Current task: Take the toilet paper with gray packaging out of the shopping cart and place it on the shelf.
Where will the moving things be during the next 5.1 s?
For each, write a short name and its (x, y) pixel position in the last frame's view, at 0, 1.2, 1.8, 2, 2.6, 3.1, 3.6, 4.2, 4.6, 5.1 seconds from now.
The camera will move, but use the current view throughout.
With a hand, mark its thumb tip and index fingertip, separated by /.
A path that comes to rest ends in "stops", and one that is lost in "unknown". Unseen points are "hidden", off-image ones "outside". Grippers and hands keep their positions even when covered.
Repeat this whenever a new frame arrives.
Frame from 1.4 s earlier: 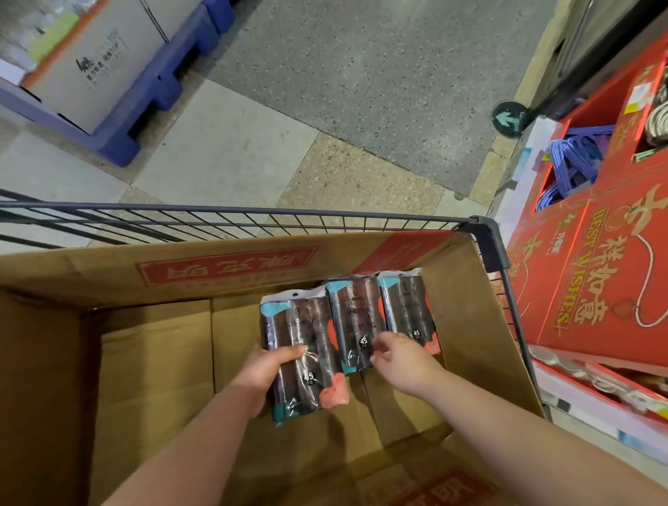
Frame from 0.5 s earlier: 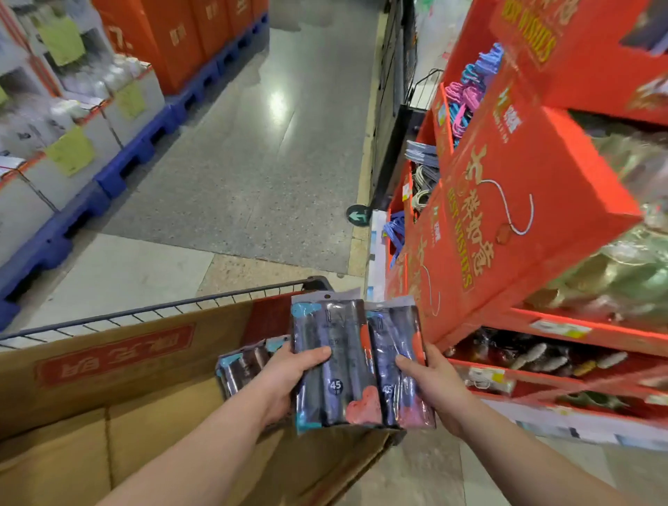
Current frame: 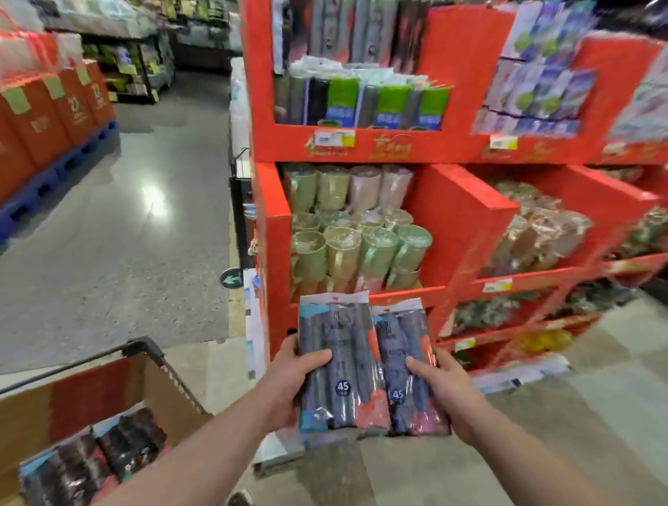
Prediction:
gray plastic pack of rolls: (341, 364) (410, 163) (355, 105) (350, 97) (366, 81) (370, 80) (376, 75) stops
gray plastic pack of rolls: (408, 367) (475, 168) (422, 63) (414, 76) (412, 72) (416, 76) (417, 75) stops
left hand: (332, 356)/(323, 339) (407, 137)/(404, 134) (356, 75)/(354, 74) (353, 67)/(350, 67) (372, 52)/(363, 53) (381, 47)/(358, 37) (399, 84)/(381, 62) (400, 92)/(392, 60) (388, 155)/(381, 132) (399, 212)/(387, 186)
right hand: (403, 363)/(406, 353) (474, 146)/(482, 147) (428, 46)/(435, 50) (421, 56)/(428, 59) (402, 89)/(398, 64) (411, 95)/(411, 65) (409, 94)/(411, 64) (414, 99)/(421, 62) (417, 151)/(417, 131) (416, 219)/(412, 199)

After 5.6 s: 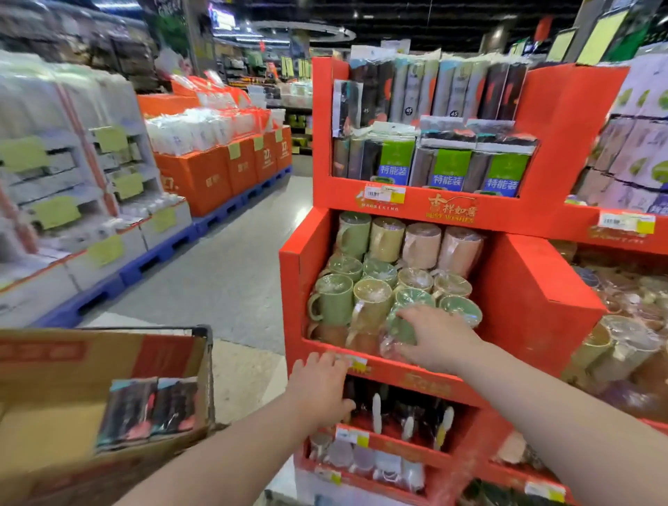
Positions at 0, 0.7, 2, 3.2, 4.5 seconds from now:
gray plastic pack of rolls: (127, 413) (127, 413) (127, 413) (112, 422) (67, 381)
gray plastic pack of rolls: (173, 407) (173, 407) (173, 407) (164, 414) (136, 377)
left hand: (352, 399)/(345, 356) (165, 450)/(164, 408) (88, 401)/(85, 385) (105, 433)/(94, 437) (40, 392)/(45, 398)
right hand: (394, 342)/(394, 311) (207, 406)/(217, 367) (150, 405)/(160, 398) (160, 422)/(179, 418) (146, 374)/(149, 382)

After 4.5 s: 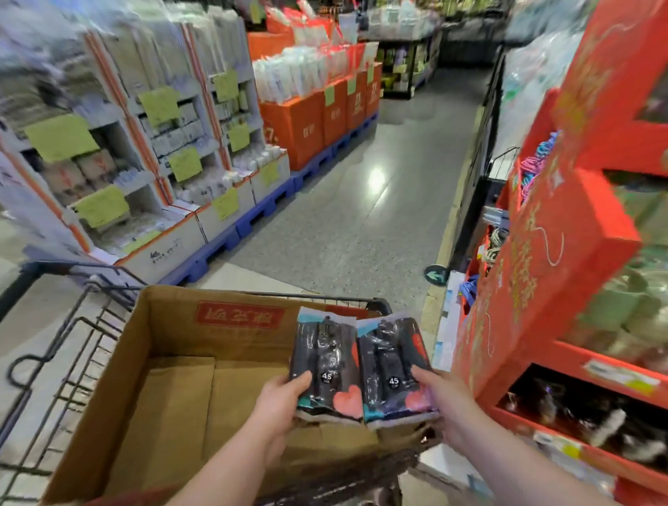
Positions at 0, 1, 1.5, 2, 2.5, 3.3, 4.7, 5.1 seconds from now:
gray plastic pack of rolls: (328, 365) outside outside outside outside outside outside outside
gray plastic pack of rolls: (395, 369) outside outside outside outside outside outside hidden
left hand: (311, 376)/(312, 382) outside outside outside outside outside outside (628, 360)/(593, 328)
right hand: (407, 368)/(406, 376) outside outside outside outside outside outside outside/(640, 333)

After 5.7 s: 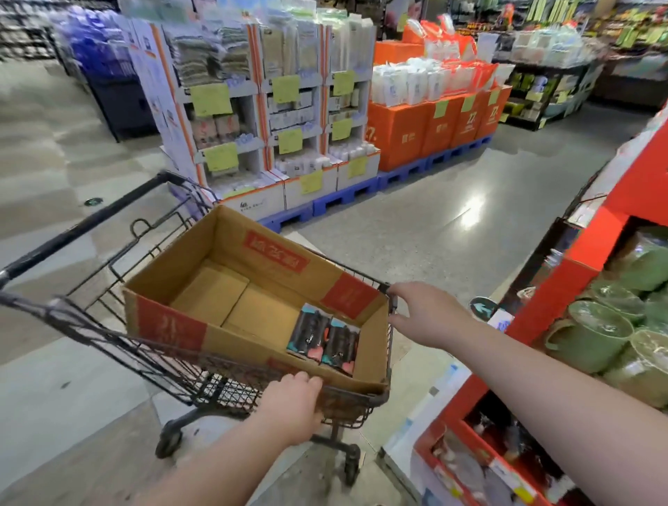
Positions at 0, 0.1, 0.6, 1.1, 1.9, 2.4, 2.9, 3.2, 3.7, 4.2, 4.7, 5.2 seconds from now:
gray plastic pack of rolls: (310, 333) (310, 333) (310, 333) (310, 333) (312, 325) (304, 332) (303, 330) (310, 322) (353, 296) (471, 393) outside outside
gray plastic pack of rolls: (341, 346) (341, 346) (341, 346) (341, 346) (340, 341) (330, 352) (329, 350) (338, 337) (389, 323) (544, 476) outside outside
left hand: (323, 406)/(317, 381) (316, 399)/(309, 376) (327, 308)/(322, 296) (337, 269)/(334, 261) (307, 331)/(303, 326) (302, 334)/(294, 334) (297, 338)/(294, 334) (307, 324)/(300, 318) (348, 297)/(345, 287) (466, 397)/(459, 371) outside outside
right hand: (385, 312)/(381, 289) (373, 310)/(369, 289) (363, 327)/(363, 315) (366, 336)/(363, 329) (334, 347)/(344, 345) (323, 357)/(341, 356) (321, 356)/(333, 358) (337, 339)/(348, 338) (387, 323)/(405, 328) (545, 498)/(565, 505) outside outside

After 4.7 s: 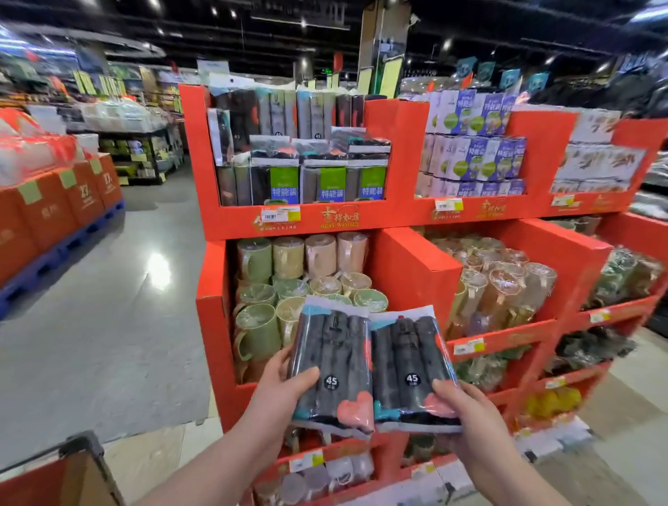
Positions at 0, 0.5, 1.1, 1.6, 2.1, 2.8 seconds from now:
gray plastic pack of rolls: (333, 367) (341, 215) (288, 118) (289, 130) (285, 129) (281, 129)
gray plastic pack of rolls: (413, 370) (404, 217) (355, 136) (331, 123) (324, 131) (321, 134)
left hand: (319, 371)/(301, 347) (327, 225)/(321, 206) (275, 120)/(263, 114) (287, 128)/(270, 128) (290, 151)/(272, 131) (283, 155)/(269, 131)
right hand: (428, 384)/(428, 383) (420, 231)/(420, 232) (370, 149)/(366, 146) (339, 120)/(341, 123) (337, 119)/(343, 128) (328, 153)/(327, 134)

